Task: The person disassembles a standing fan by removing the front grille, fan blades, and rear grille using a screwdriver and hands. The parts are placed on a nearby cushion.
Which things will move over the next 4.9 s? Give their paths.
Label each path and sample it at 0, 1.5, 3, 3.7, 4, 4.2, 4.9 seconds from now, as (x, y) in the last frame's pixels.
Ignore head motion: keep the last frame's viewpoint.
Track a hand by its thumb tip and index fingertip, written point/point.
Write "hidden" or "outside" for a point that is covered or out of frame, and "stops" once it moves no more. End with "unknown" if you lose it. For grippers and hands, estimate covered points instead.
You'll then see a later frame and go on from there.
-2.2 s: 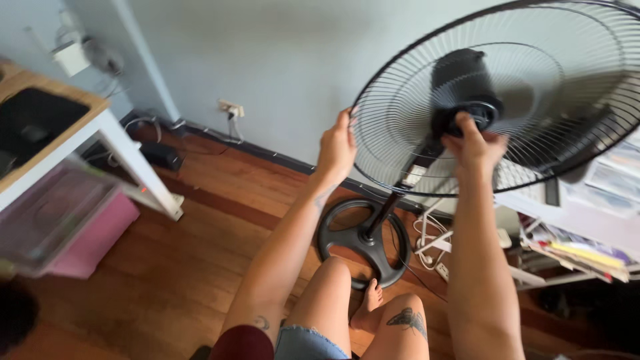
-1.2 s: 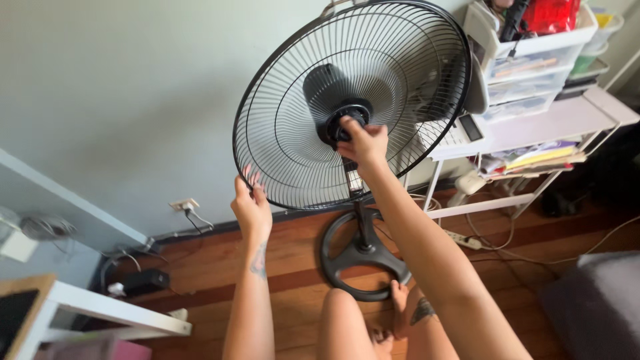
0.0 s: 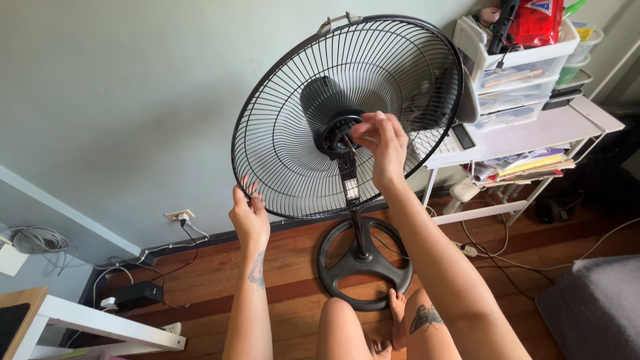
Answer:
black rear fan grille: (345, 120) (349, 121) (347, 118) (345, 120) (340, 136) stops
black plastic lock ring: (345, 137) (347, 142) (340, 143) (341, 162) (376, 171) (412, 185) outside
left hand: (252, 195)/(247, 177) (253, 194)/(247, 177) (251, 196)/(245, 178) (253, 195)/(240, 179) (262, 194)/(219, 180) (298, 201)/(265, 187) (617, 336)/(627, 313)
right hand: (382, 115)/(366, 117) (366, 129)/(353, 150) (342, 129)/(359, 135) (343, 174)/(356, 146) (376, 172)/(390, 157) (431, 183)/(415, 181) outside

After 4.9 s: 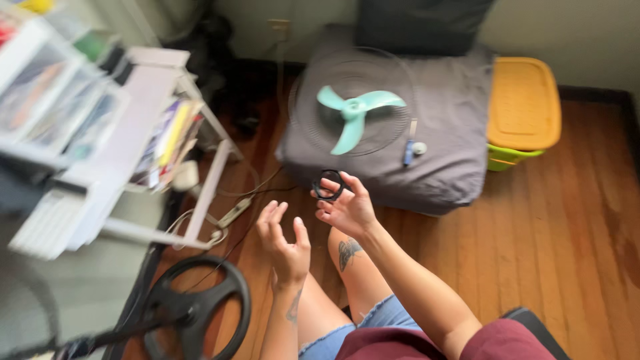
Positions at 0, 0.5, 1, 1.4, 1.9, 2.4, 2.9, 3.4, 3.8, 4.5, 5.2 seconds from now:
black rear fan grille: (25, 310) (25, 310) (25, 310) (25, 310) (25, 310) (25, 310) (25, 310) outside outside (123, 280) (228, 204)
black plastic lock ring: (328, 185) (415, 144) (414, 124) stops
left hand: (297, 219)/(282, 204) (356, 173)/(355, 158) (380, 154)/(382, 141) (384, 148)/(386, 134) (261, 190)/(253, 179) outside outside outside outside outside outside/(117, 347)
right hand: (345, 173)/(324, 182) (408, 143)/(422, 143) (404, 127)/(423, 120) (400, 121)/(419, 111) (284, 154)/(290, 139) (117, 265)/(115, 245) outside outside outside (156, 206)/(144, 188) (334, 229)/(324, 176)

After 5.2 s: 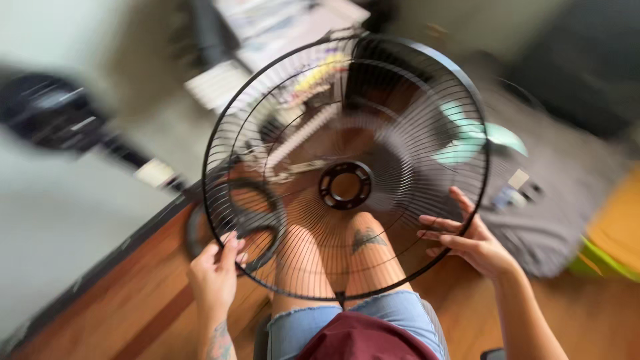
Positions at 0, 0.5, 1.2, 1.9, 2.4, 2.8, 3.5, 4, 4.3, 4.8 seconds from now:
black rear fan grille: (346, 175) (467, 198) (465, 131) (468, 134) stops
black standing fan motor head: (52, 112) (52, 112) (52, 112) (52, 112) (52, 112) (52, 112) (63, 112) (57, 115) (55, 116) (48, 126)
left hand: (232, 240)/(236, 234) (389, 157)/(374, 154) (444, 170)/(434, 152) (424, 185)/(415, 167) (270, 234)/(254, 225) (128, 234)/(109, 222) outside/(34, 133) outside/(25, 136) outside/(28, 146) (114, 221)/(142, 219)
right hand: (446, 241)/(453, 192) (521, 294)/(534, 268) (470, 180)/(492, 180) (476, 173)/(475, 182) (341, 166)/(343, 161) (225, 147)/(227, 138) (131, 113)/(127, 104) (123, 119)/(123, 107) (129, 127)/(132, 107) (71, 103)/(75, 92)

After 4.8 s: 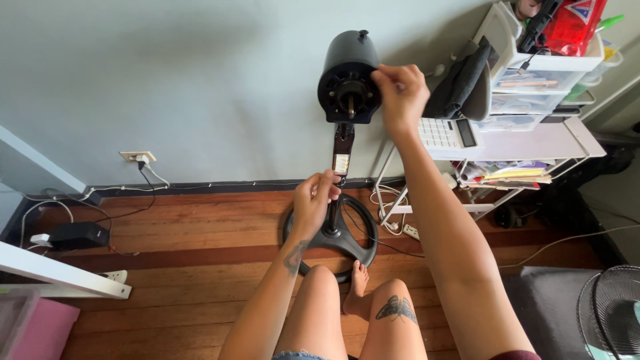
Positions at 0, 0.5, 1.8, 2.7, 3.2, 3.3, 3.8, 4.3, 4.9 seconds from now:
black rear fan grille: (620, 320) (620, 320) (620, 320) (620, 320) (620, 320) (620, 320) (620, 320) (613, 334) (621, 339)
left hand: (330, 171)/(339, 182) (368, 208)/(371, 183) (321, 254)/(307, 234) (322, 288)/(313, 275) (476, 335)/(478, 320) (511, 357)/(518, 345) outside outside outside
right hand: (378, 73)/(385, 67) (365, 185)/(355, 177) (412, 247)/(393, 227) (419, 277)/(437, 254) outside outside outside outside outside

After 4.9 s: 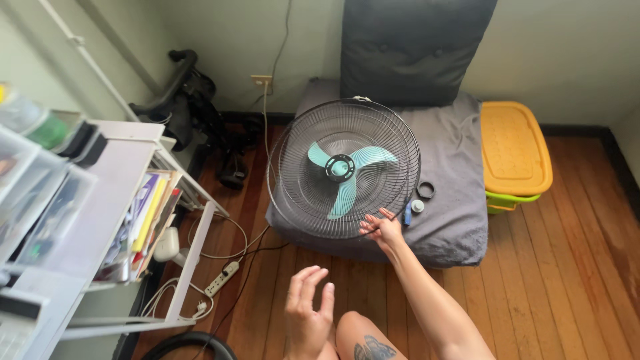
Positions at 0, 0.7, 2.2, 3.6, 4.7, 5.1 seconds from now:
black rear fan grille: (342, 167) (160, 340) outside outside outside outside
left hand: (329, 284)/(322, 270) outside outside outside outside outside
right hand: (371, 225)/(382, 207) (331, 352)/(309, 306) outside outside outside outside

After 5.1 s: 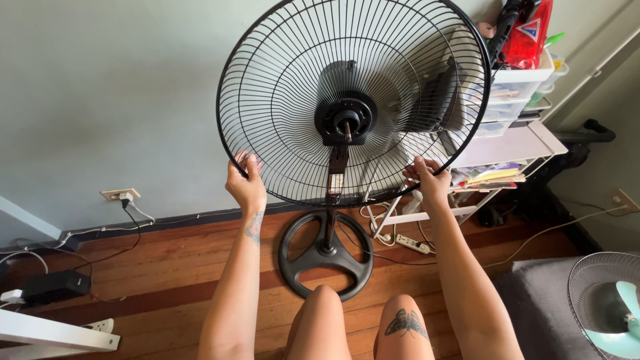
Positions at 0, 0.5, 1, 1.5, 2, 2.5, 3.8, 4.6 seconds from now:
black plastic lock ring: hidden hidden outside outside outside outside (481, 205) (363, 116)
left hand: (251, 156)/(247, 151) (274, 167)/(237, 154) (473, 291)/(486, 274) outside outside outside (477, 232)/(469, 204) (268, 170)/(241, 151)
right hand: (419, 159)/(417, 162) (417, 166)/(439, 159) (488, 265)/(518, 257) outside outside outside (476, 214)/(534, 192) (351, 132)/(380, 101)

